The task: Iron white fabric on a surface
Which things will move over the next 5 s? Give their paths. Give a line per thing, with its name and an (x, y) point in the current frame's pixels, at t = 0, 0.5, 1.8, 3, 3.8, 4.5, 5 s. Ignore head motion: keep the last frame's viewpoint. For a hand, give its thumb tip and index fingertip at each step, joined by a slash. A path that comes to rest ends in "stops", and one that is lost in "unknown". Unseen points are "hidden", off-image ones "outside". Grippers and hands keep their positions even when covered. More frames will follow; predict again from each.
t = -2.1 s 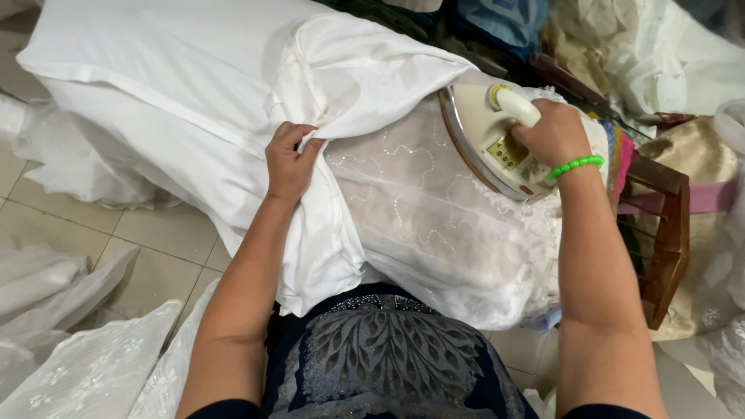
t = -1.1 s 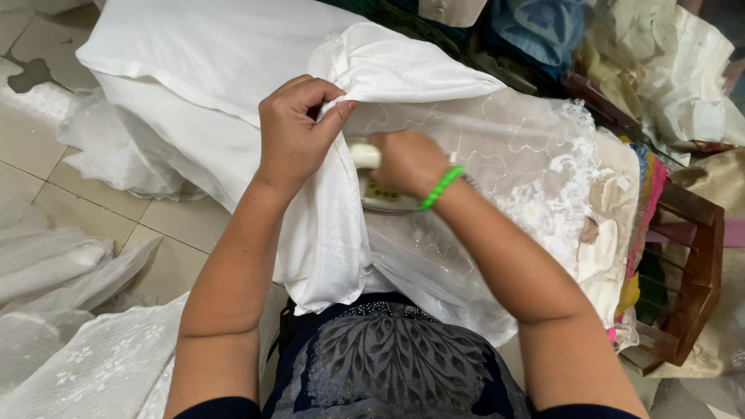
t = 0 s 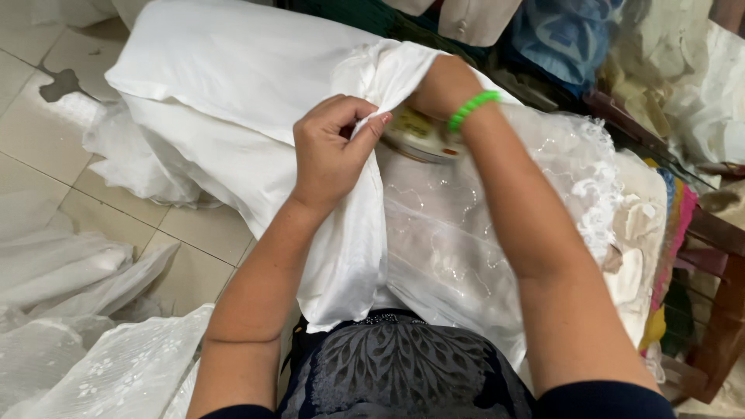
cream clothes iron: (417, 132) (387, 139) (565, 188) (429, 139) (539, 222) (516, 314) (713, 296)
white dress with lace layer: (291, 151) (289, 150) (357, 164) (334, 182) (368, 153) (376, 160) (383, 160)
left hand: (385, 119)/(377, 134) (383, 122)/(380, 137) (341, 225)/(326, 172) (335, 207)/(337, 176) (428, 238)/(427, 210) (451, 226)/(432, 186) (451, 171)/(444, 135)
right hand: (408, 99)/(411, 85) (354, 77)/(355, 59) (592, 197)/(610, 183) (406, 97)/(411, 76) (571, 244)/(582, 227) (567, 350)/(559, 320) outside

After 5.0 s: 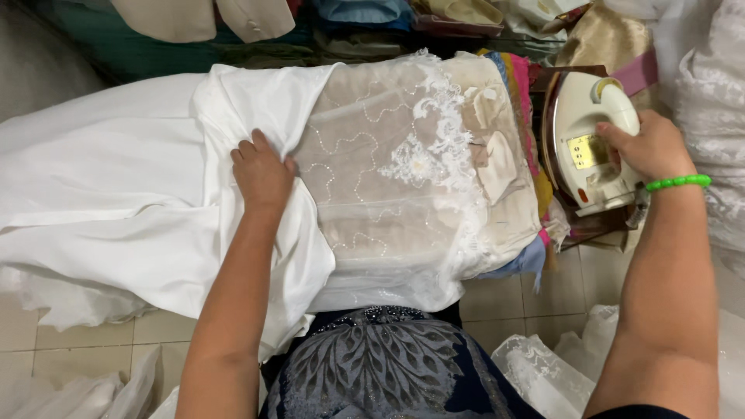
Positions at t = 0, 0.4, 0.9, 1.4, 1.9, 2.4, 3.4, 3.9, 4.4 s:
white dress with lace layer: (215, 186) (224, 182) (211, 197) (223, 194) (236, 191) (221, 206) (235, 226) (229, 219) (265, 215)
left hand: (289, 162)/(258, 136) (314, 116)/(311, 121) (289, 148)/(240, 119) (445, 219)/(451, 213) (335, 287)/(332, 242) (306, 307)/(316, 308) (3, 261)/(31, 275) outside (39, 357)/(51, 358)
right hand: (600, 133)/(621, 148) (602, 129)/(619, 128) (592, 104)/(599, 80) (469, 121)/(441, 118) (470, 61)/(471, 53) (472, 103)/(470, 98) (414, 130)/(429, 134) (447, 77)/(461, 81) unknown

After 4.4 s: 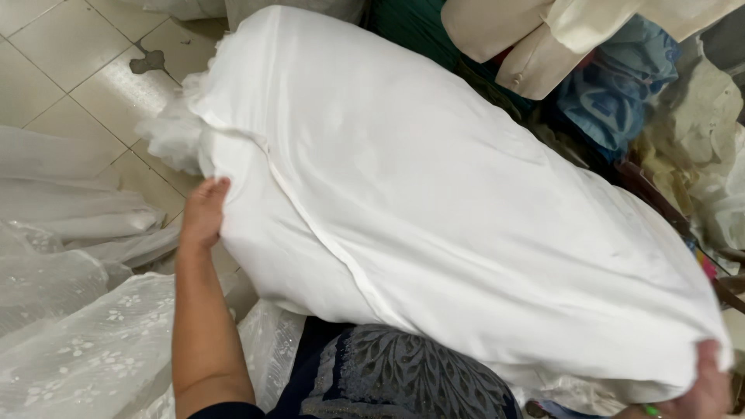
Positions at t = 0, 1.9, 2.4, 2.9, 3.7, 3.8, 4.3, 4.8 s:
white dress with lace layer: (442, 215) (477, 205) (480, 210) (473, 206) (447, 200) (441, 195) (443, 198) (445, 202)
left hand: (228, 182)/(229, 189) (559, 397)/(564, 386) (556, 389)/(589, 360) (555, 393)/(596, 360) (569, 377)/(602, 345) (564, 382)/(595, 351) (439, 335)/(449, 333) (449, 348)/(456, 353)

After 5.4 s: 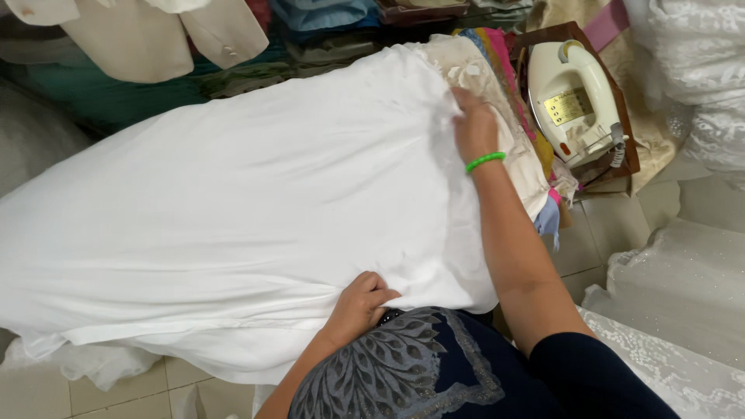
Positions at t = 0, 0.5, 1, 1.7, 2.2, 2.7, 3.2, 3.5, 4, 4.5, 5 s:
cream clothes iron: (570, 102) (570, 102) (566, 101) (558, 116) (406, 122) (423, 216) (391, 78) (343, 170) (246, 106) (230, 252) (59, 182)
white dress with lace layer: (268, 215) (277, 205) (288, 203) (270, 210) (249, 217) (242, 221) (240, 219) (238, 225) (236, 225) (225, 215) (232, 229)
left hand: (391, 306)/(398, 305) (396, 302)/(401, 302) (394, 296)/(402, 293) (392, 295)/(398, 292) (394, 296)/(398, 293) (393, 296)/(397, 294) (392, 295)/(396, 289) (393, 296)/(396, 287) (390, 299)/(393, 293) (391, 299)/(398, 291) (387, 283)/(401, 270)
right hand: (456, 121)/(451, 87) (453, 174)/(454, 143) (580, 82)/(582, 44) (584, 130)/(597, 113) (430, 108)/(420, 89) (456, 211)/(435, 193) (417, 68)/(411, 53) (364, 157)/(348, 148) (261, 85)/(252, 77) (238, 230)/(216, 226) (43, 160)/(35, 151)

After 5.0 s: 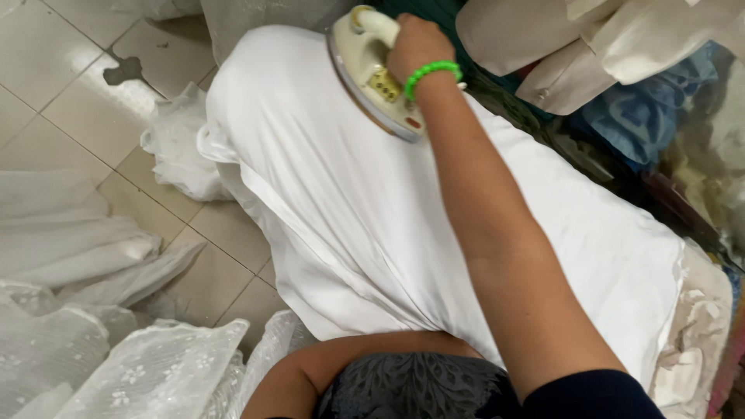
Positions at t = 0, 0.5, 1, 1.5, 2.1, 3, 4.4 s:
cream clothes iron: (375, 72) (273, 128) (515, 146) (411, 197) (478, 201) (422, 221) (576, 209)
white dress with lace layer: (402, 204) (425, 180) (413, 216) (418, 240) (420, 244) (422, 256) (417, 229)
left hand: (485, 381)/(500, 380) (483, 371)/(502, 353) (425, 339)/(434, 334) (324, 258)/(324, 258) (286, 284)/(294, 283) (302, 297)/(306, 287) (354, 315)/(351, 294)
right hand: (398, 56)/(396, 42) (284, 120)/(289, 109) (547, 136)/(552, 129) (440, 196)/(434, 173) (514, 198)/(513, 178) (459, 219)/(451, 195) (617, 212)/(624, 197)

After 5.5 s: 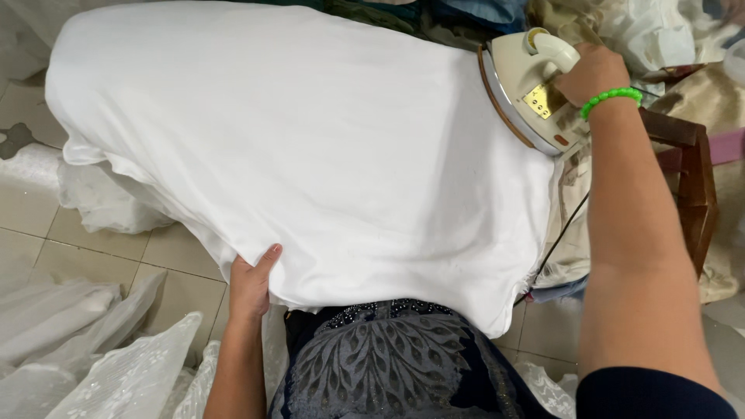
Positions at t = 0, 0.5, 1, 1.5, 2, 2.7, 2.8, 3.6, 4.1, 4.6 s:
cream clothes iron: (530, 93) (471, 224) (458, 80) (472, 226) (538, 98) (515, 252) (508, 252) (483, 142) (447, 186) (432, 163)
white dress with lace layer: (314, 157) (314, 143) (314, 143) (314, 143) (314, 143) (317, 144) (314, 143) (330, 162) (320, 163) (322, 157)
left hand: (279, 249)/(261, 237) (284, 215)/(233, 189) (296, 223)/(269, 199) (334, 185)/(323, 157) (400, 171)/(396, 144) (427, 114)/(420, 115) (437, 118)/(432, 102) (359, 97)/(354, 68) (255, 231)/(239, 231) (290, 264)/(287, 253)
right hand: (556, 88)/(569, 65) (515, 226)/(504, 210) (490, 77)/(491, 66) (519, 230)/(499, 211) (576, 104)/(572, 85) (566, 272)/(553, 257) (559, 271)/(546, 257) (528, 138)/(523, 118) (494, 189)/(474, 170) (472, 158)/(461, 138)

